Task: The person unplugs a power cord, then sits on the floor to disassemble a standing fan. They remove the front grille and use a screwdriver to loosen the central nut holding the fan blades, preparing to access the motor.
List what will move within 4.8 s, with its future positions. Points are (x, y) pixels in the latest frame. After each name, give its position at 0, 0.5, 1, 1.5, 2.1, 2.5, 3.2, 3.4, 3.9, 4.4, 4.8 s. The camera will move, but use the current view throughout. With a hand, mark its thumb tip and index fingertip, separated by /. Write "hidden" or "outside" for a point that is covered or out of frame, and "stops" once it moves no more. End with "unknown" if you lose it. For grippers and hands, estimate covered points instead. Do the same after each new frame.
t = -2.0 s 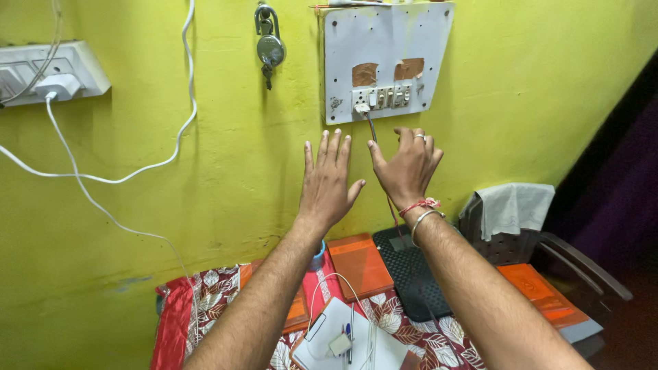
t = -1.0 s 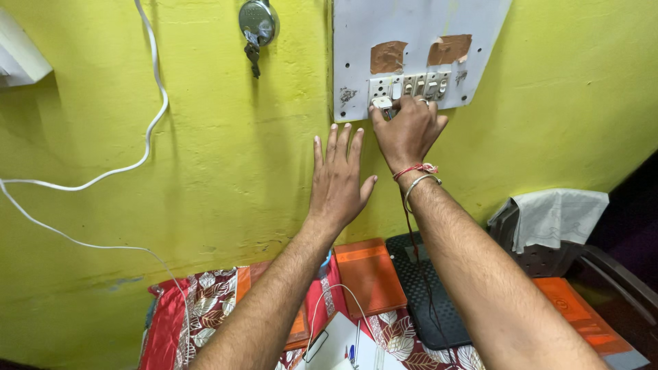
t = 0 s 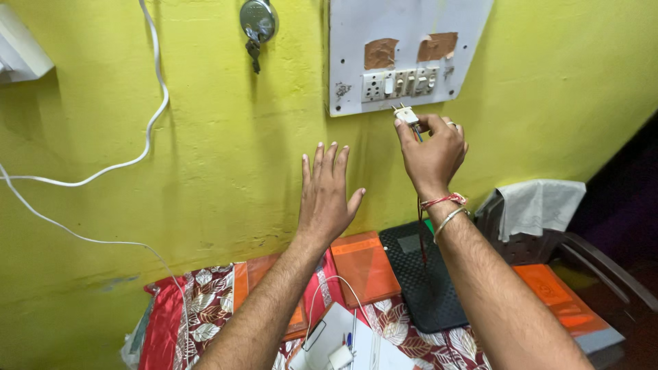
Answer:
red and blue power cord with white plug: (406, 116) (497, 185) outside hidden hidden hidden hidden hidden hidden hidden hidden
left hand: (360, 190)/(343, 148) (462, 235)/(445, 185) outside/(645, 358) outside outside unknown
right hand: (398, 123)/(415, 127) (483, 188)/(508, 186) outside outside unknown

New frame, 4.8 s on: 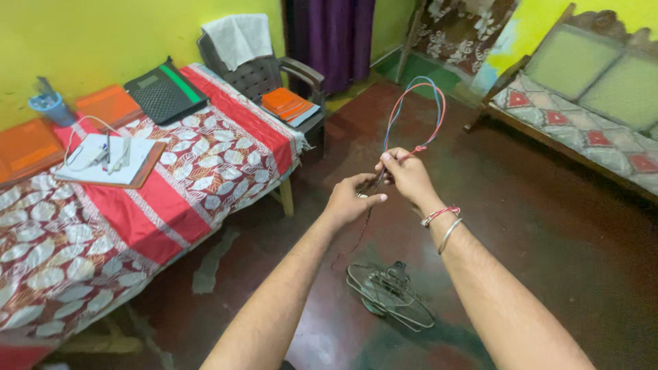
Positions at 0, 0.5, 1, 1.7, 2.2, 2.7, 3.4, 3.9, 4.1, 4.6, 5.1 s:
red and blue power cord with white plug: (419, 147) (382, 162) (359, 180) (353, 177) (350, 178) (348, 177) (337, 177) (345, 186) (366, 186) (388, 204) (373, 215)
metal fan with wire grille and light blue base: (389, 293) (389, 293) (389, 293) (389, 293) (389, 293) (389, 293) (389, 293) (389, 293) (389, 293) (419, 270) (417, 272)
left hand: (386, 197)/(376, 176) (359, 187)/(353, 186) (354, 188)/(348, 186) (341, 185)/(333, 185) (339, 186)/(331, 185) (338, 187)/(330, 187) (323, 195)/(315, 193) (333, 200)/(325, 197) (356, 198)/(345, 200) (376, 254)/(376, 209) (382, 250)/(376, 213)
right hand: (386, 156)/(382, 164) (385, 166)/(392, 183) (368, 181)/(370, 175) (365, 179)/(374, 175) (364, 177)/(371, 175) (362, 176)/(367, 174) (357, 170)/(360, 169) (367, 180)/(370, 180) (386, 184)/(392, 187) (400, 204)/(398, 187) (410, 211)/(397, 207)

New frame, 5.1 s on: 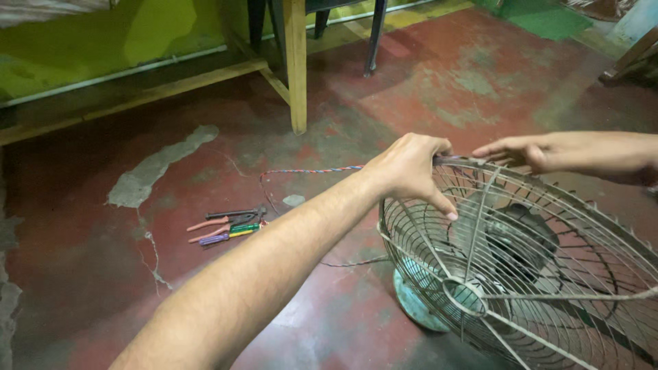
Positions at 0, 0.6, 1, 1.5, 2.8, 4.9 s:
red and blue power cord with white plug: (444, 159) (377, 113) hidden hidden (242, 106) (246, 98)
metal fan with wire grille and light blue base: (504, 262) (450, 215) (396, 174) (363, 149) (374, 154) (386, 133)
left hand: (451, 218)/(446, 157) (388, 168)/(380, 116) (337, 137)/(318, 81) (316, 130)/(286, 77) (350, 115)/(334, 64) (331, 84)/(317, 25)
right hand: (518, 159)/(481, 155) (455, 147)/(432, 109) (388, 112)/(368, 72) (352, 92)/(356, 52) (355, 133)/(346, 61) (382, 109)/(388, 34)

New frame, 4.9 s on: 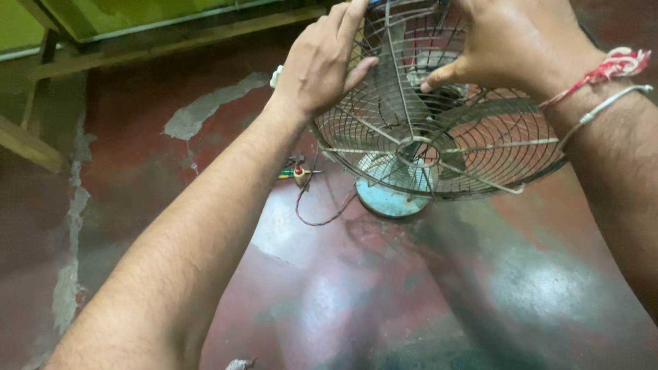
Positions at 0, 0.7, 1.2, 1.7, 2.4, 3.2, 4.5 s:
red and blue power cord with white plug: (278, 77) (267, 123) (264, 141) (303, 183) (462, 355) stops
metal fan with wire grille and light blue base: (432, 118) (431, 124) (430, 136) (442, 122) (414, 161) (529, 269) (529, 269)
left hand: (370, 64)/outside (373, 57)/outside (388, 48)/(373, 35) unknown
right hand: (429, 91)/(443, 2) (439, 66)/(472, 34) unknown

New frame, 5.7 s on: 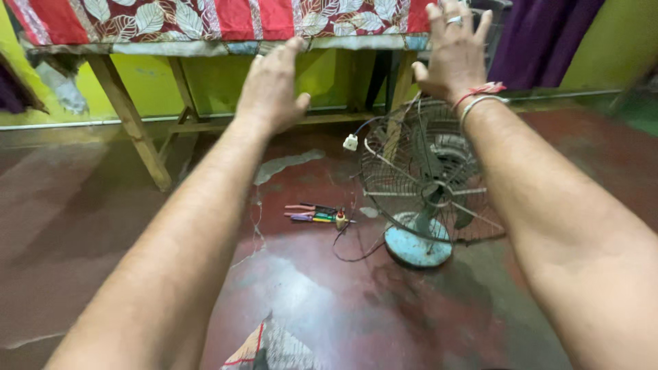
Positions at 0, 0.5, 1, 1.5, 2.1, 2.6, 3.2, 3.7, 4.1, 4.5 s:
metal fan with wire grille and light blue base: (432, 185) (432, 185) (432, 185) (432, 185) (432, 185) (432, 185) (432, 185) (432, 185) (404, 211) (403, 210)
left hand: (303, 93)/(290, 34) (340, 124)/(337, 62) (362, 70)/outside outside (263, 43)/outside (309, 127)/(298, 65) (357, 223)/(359, 189) (378, 265)/(376, 238) (406, 251)/(406, 246) (399, 260)/(400, 239)
right hand: (414, 65)/(435, 2) (497, 108)/(538, 40) (493, 77)/outside outside (444, 41)/outside (416, 118)/(448, 58) (419, 246)/(430, 223) (410, 268)/(428, 256) (423, 247)/(437, 245) (418, 238)/(433, 240)

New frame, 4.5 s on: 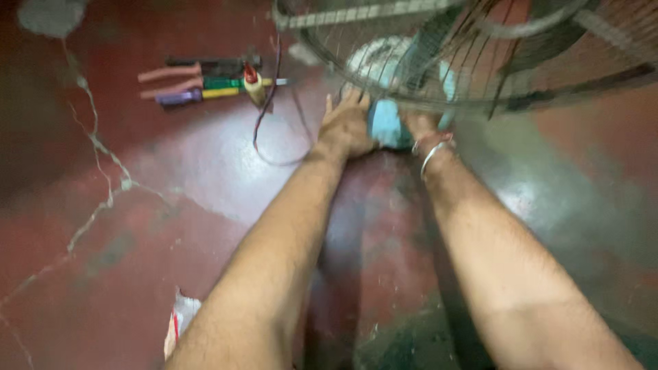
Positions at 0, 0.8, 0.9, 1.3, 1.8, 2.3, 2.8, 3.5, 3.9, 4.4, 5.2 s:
metal fan with wire grille and light blue base: (473, 46) outside outside hidden hidden outside outside stops
bunch of hand tools (pliers, screwdrivers, hammer): (200, 82) (200, 82) (200, 82) (200, 82) (200, 82) (200, 82) (200, 82) (200, 82) outside (143, 14) (171, 129)
small oil bottle with red nozzle: (254, 85) (254, 85) (254, 85) (254, 85) (254, 85) (254, 85) (254, 85) (254, 85) (254, 85) (254, 85) (245, 62)
left hand: (382, 143)/(370, 99) (378, 166)/(361, 106) (380, 166)/(348, 103) (352, 69)/(262, 8) (314, 77)/(269, 53) (219, 87)/(179, 52) (203, 95)/(181, 77) (138, 47)/(129, 35) (197, 79)/(171, 41) (185, 89)/(148, 53) (213, 176)/(163, 149)
right hand: (393, 82)/(416, 76) (384, 102)/(403, 87) (401, 97)/(415, 85) outside outside outside (280, 102)/(279, 102) (204, 35)/outside (158, 30)/outside (183, 60)/(173, 20) (276, 97)/(265, 63)

